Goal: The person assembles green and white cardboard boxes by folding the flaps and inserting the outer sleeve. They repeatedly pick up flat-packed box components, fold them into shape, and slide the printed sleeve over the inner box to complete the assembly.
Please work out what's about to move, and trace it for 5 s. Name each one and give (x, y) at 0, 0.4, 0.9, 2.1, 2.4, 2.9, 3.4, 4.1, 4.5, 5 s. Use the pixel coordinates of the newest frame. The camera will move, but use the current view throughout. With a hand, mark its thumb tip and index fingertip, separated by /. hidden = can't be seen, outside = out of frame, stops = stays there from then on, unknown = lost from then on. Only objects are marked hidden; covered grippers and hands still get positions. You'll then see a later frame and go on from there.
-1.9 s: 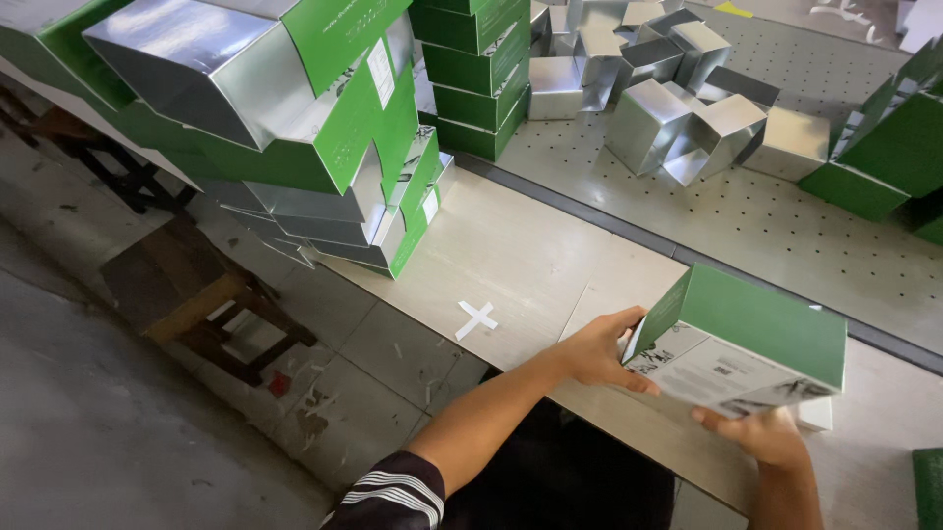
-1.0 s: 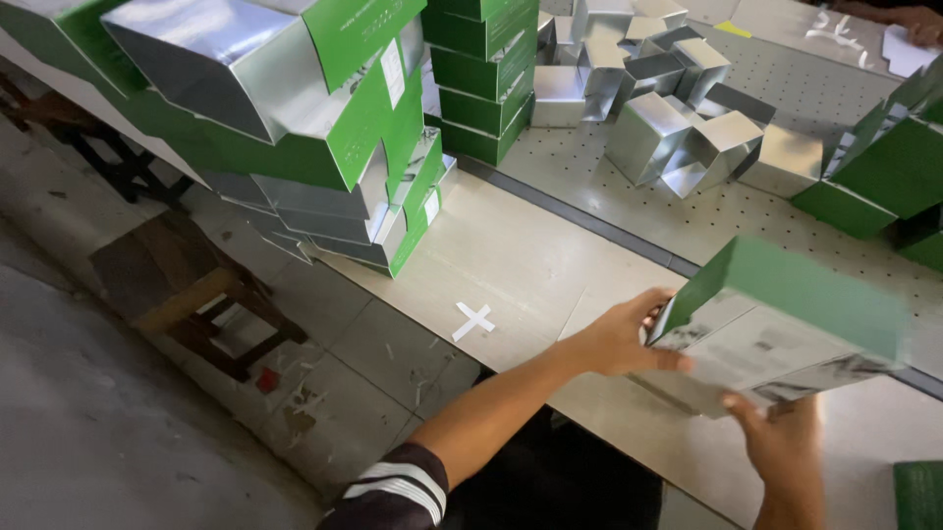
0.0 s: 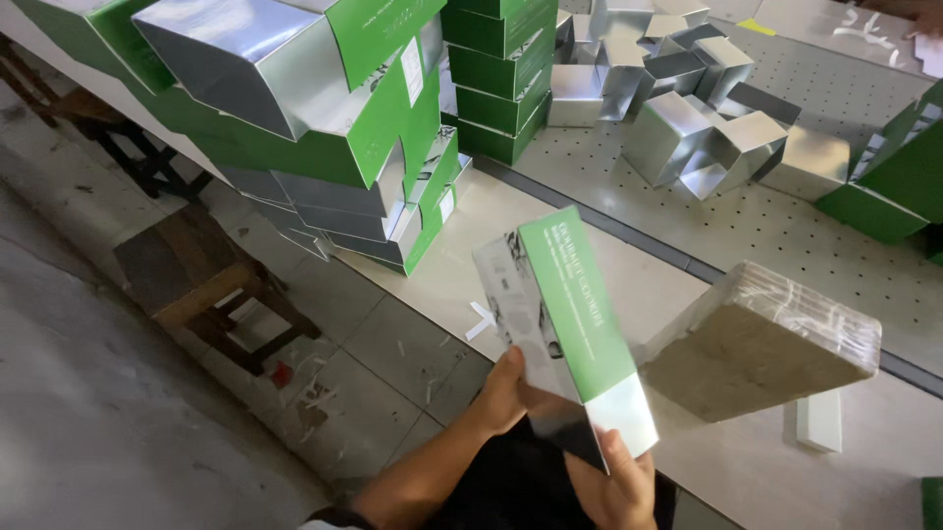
green and white box with silver end: (567, 331) (554, 365) (547, 355) (522, 311) (540, 340) (564, 342) (571, 327) (573, 301) (514, 223) (489, 234)
left hand: (514, 357)/(562, 344) (491, 365)/(537, 357) (489, 350)/(530, 354) (492, 314)/(488, 291) (515, 344)/(503, 311) (493, 328)/(500, 319) (500, 412)/(509, 369) (531, 385)/(508, 349) (489, 312)/(457, 293) (468, 299)/(446, 302)
right hand: (611, 443)/(604, 380) (597, 478)/(588, 426) (514, 440)/(535, 398) (557, 459)/(569, 442) (561, 452)/(576, 408) (584, 444)/(589, 415) (597, 431)/(595, 408) (574, 443)/(593, 406) (585, 446)/(604, 418) (576, 426)/(612, 412)

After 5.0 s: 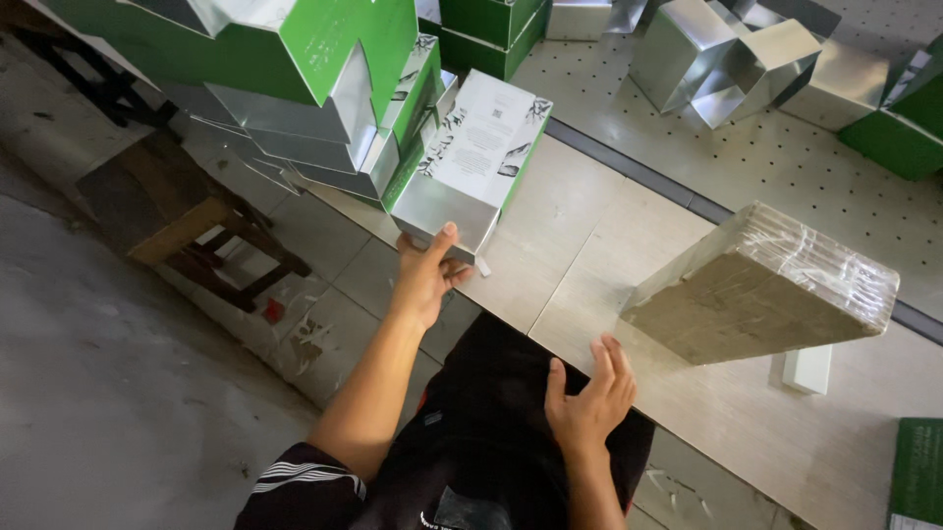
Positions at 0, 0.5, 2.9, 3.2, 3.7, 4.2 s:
green and white box with silver end: (474, 162) (467, 163) hidden hidden hidden (366, 129)
brown tape-wrapped block: (763, 287) (763, 287) (763, 287) (765, 275) (873, 247) (886, 222)
green and white printed box: hidden hidden outside outside outside (763, 302)
left hand: (451, 236)/(429, 238) (443, 233)/(435, 236) (555, 275)/(551, 237) (644, 338)/(615, 311) (696, 309)/(696, 257) (649, 239)/(658, 201)
right hand: (562, 367)/(600, 353) (552, 365)/(595, 357) (942, 519)/outside outside outside (754, 382)/(793, 382)

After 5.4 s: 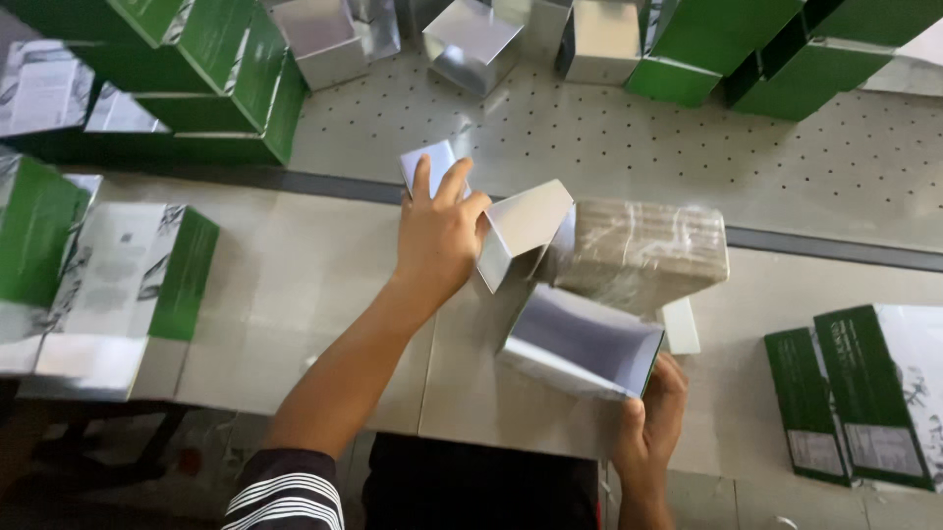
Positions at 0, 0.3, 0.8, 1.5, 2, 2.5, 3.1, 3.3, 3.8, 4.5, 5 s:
green and white printed box: (582, 343) (578, 353) (550, 503) (550, 503) (550, 503) (550, 503) (550, 503) (550, 503) (553, 485) (551, 498) (556, 504)
silver cardboard sleeve: (435, 174) (360, 205) (380, 327) (623, 422) (628, 412) (592, 368) (588, 378) (584, 390) (584, 449) (592, 414) (584, 401)
silver cardboard sleeve: (526, 233) (512, 271) stops
left hand: (481, 218)/(476, 221) (432, 254)/(413, 231) (246, 391)/(271, 338) (538, 497)/(493, 343) (479, 408)/(484, 378) (507, 456)/(470, 328) (526, 438)/(491, 388) (522, 454)/(489, 388) (514, 462)/(482, 415) (525, 480)/(481, 403) (529, 467)/(488, 422)
right hand: (637, 412)/(650, 364) (562, 416)/(612, 354) (588, 492)/(650, 398) (601, 513)/(629, 497) (634, 455)/(745, 425) (727, 416)/(757, 352) (599, 436)/(656, 329) (603, 470)/(646, 336) (656, 451)/(659, 373) (582, 453)/(624, 370) (580, 477)/(615, 354)

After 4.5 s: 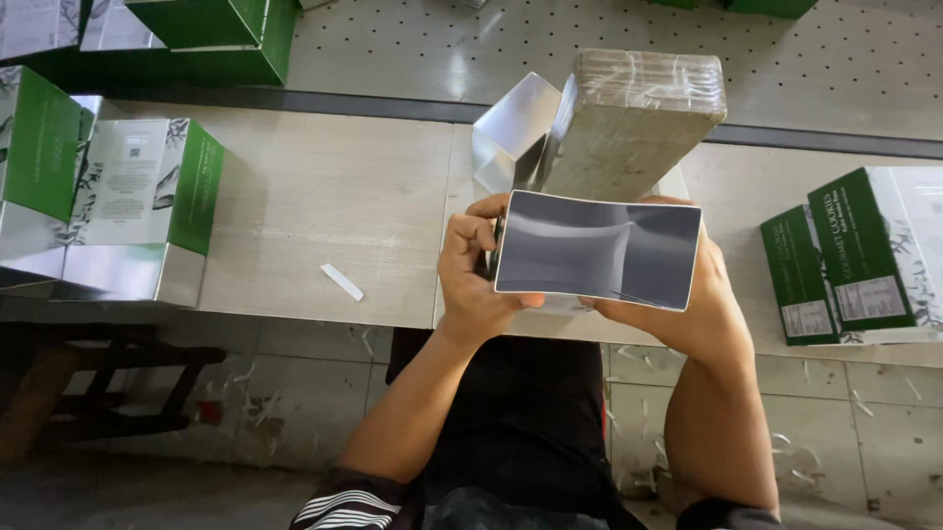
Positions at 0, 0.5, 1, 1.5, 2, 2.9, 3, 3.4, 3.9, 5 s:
brown tape-wrapped block: (631, 121) (631, 121) (631, 121) (631, 121) (631, 121) (588, 191) (568, 218) (561, 256) (580, 282) hidden
green and white printed box: (563, 302) (568, 295) (576, 300) (576, 295) (722, 283) (938, 298) (917, 270) (874, 93) (742, 117) (559, 241)
silver cardboard sleeve: (597, 250) (589, 232) (590, 229) (593, 227) (592, 226) (765, 211) (729, 204) (619, 178) (599, 251) hidden
left hand: (538, 307)/(492, 256) (540, 291)/(500, 271) (544, 289)/(529, 262) (532, 306)/(490, 240) (606, 323)/(589, 270) (551, 231)/(512, 130) (535, 253)/(496, 152) (553, 268)/(510, 165) (589, 263)/(529, 117) (556, 301)/(508, 201)
right hand: (589, 308)/(625, 224) (588, 318)/(616, 205) (598, 321)/(618, 203) (617, 320)/(686, 197) (635, 326)/(568, 289) (848, 355)/(893, 300) (832, 328)/(891, 277) (870, 211)/outside (686, 240)/(724, 191) (494, 231)/(513, 112)

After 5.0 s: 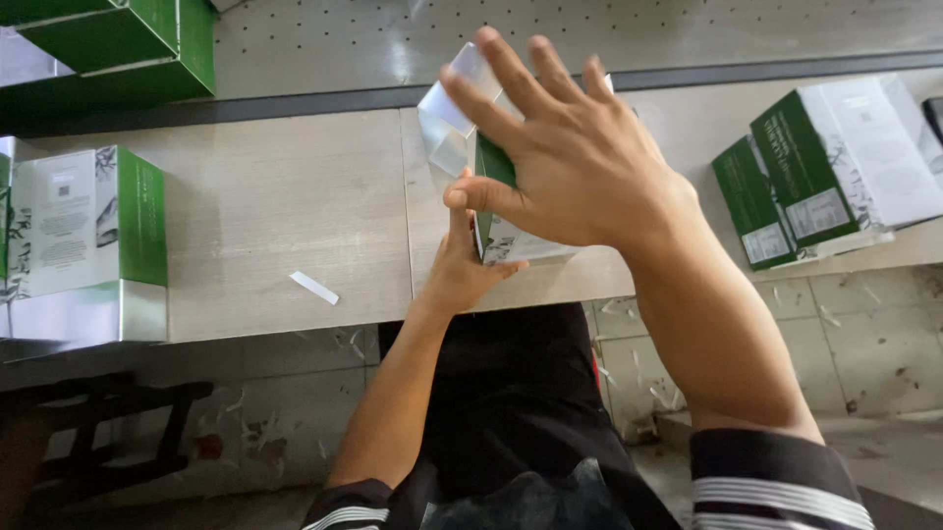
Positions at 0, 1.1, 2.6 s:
green and white printed box: (516, 206) (514, 213) (557, 190)
left hand: (528, 270)/(465, 179) (524, 270)/(479, 193) (516, 282)/(494, 211)
right hand: (449, 206)/(449, 85) (442, 199)/(454, 99) (569, 287)/(538, 254)

